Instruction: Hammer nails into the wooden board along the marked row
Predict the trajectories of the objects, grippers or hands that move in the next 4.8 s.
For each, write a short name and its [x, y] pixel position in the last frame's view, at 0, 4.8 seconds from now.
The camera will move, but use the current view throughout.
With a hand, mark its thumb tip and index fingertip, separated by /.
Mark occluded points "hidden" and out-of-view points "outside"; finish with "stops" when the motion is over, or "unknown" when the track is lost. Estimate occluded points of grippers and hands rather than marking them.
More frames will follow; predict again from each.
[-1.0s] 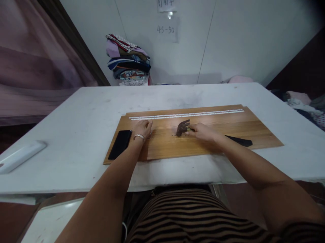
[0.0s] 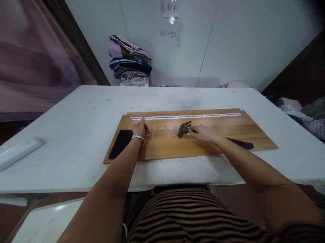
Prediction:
right hand: [186, 134]/[188, 135] [222, 126]/[223, 126]

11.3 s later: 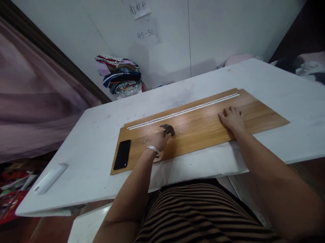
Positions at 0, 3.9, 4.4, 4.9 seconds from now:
right hand: [220, 113]/[223, 112] [201, 120]/[197, 120] stops

